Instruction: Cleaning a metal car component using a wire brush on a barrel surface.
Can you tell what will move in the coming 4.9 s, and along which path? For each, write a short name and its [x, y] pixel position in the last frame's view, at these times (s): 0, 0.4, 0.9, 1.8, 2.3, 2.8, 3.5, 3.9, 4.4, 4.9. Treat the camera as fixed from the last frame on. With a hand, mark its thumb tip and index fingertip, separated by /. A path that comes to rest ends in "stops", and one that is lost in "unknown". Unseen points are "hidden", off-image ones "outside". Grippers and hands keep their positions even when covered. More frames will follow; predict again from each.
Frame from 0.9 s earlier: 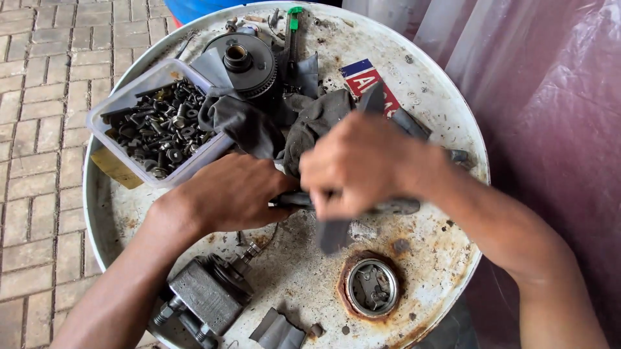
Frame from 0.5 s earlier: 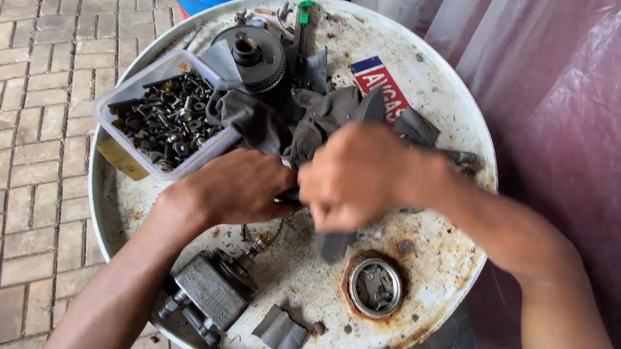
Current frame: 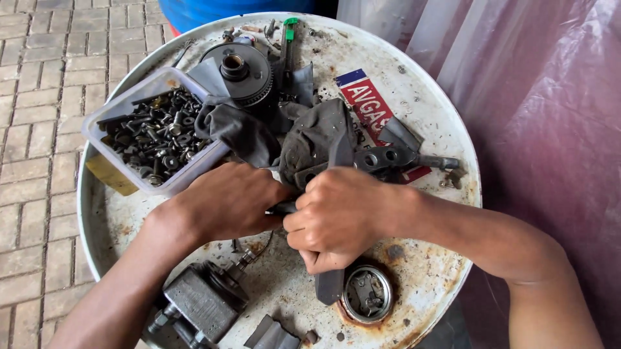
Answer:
flat dark metal file: [336, 218] [340, 205] [376, 127] [355, 179] [354, 156] [338, 217] [344, 201] [354, 161] [383, 124] [378, 139]
long metal bar with holes: [330, 213] [330, 211] [335, 212] [334, 220] [334, 219] [336, 226] [337, 227] [335, 223] [338, 226] [342, 231]
left hand: [286, 219]/[272, 207] [287, 220]/[268, 215] [292, 217]/[278, 208] [300, 226]/[272, 216] [291, 214]/[267, 218] [285, 214]/[263, 223] [285, 225]/[258, 224] [293, 227]/[262, 225] [301, 233]/[271, 216] [300, 235]/[269, 218]
right hand: [302, 247]/[320, 235] [305, 236]/[328, 227] [350, 118]/[373, 132] [326, 189]/[351, 191] [330, 160]/[352, 168] [313, 241]/[333, 238] [320, 221]/[338, 215] [323, 167]/[348, 168] [342, 113]/[382, 119] [327, 132]/[372, 138]

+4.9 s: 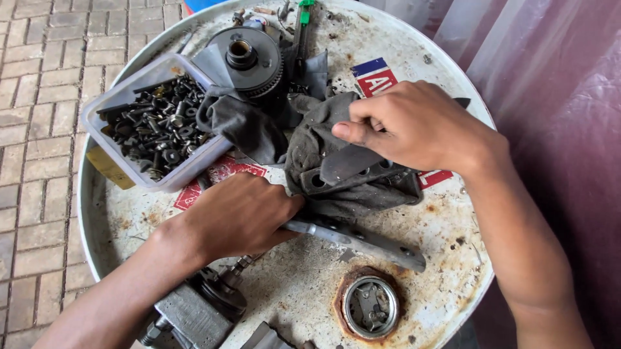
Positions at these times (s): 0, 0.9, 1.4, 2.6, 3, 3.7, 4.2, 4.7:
flat dark metal file: [393, 142] [361, 177] [371, 193] [376, 163] [361, 168] [359, 204] [360, 199] [360, 217]
long metal bar with holes: [347, 238] [335, 224] [333, 220] [337, 233] [339, 226] [335, 232] stops
left hand: [302, 239]/[270, 219] [293, 239]/[263, 229] [295, 236]/[271, 224] [286, 238]/[269, 221] [291, 235]/[266, 217] [291, 245]/[259, 230] [299, 234]/[277, 214] [293, 233]/[289, 209]
right hand: [335, 131]/[386, 140] [318, 203]/[314, 180] [353, 234]/[326, 208] [357, 199]/[356, 189] [340, 203]/[349, 194] [332, 243]/[327, 226] [329, 252]/[329, 213] [323, 287]/[334, 244]

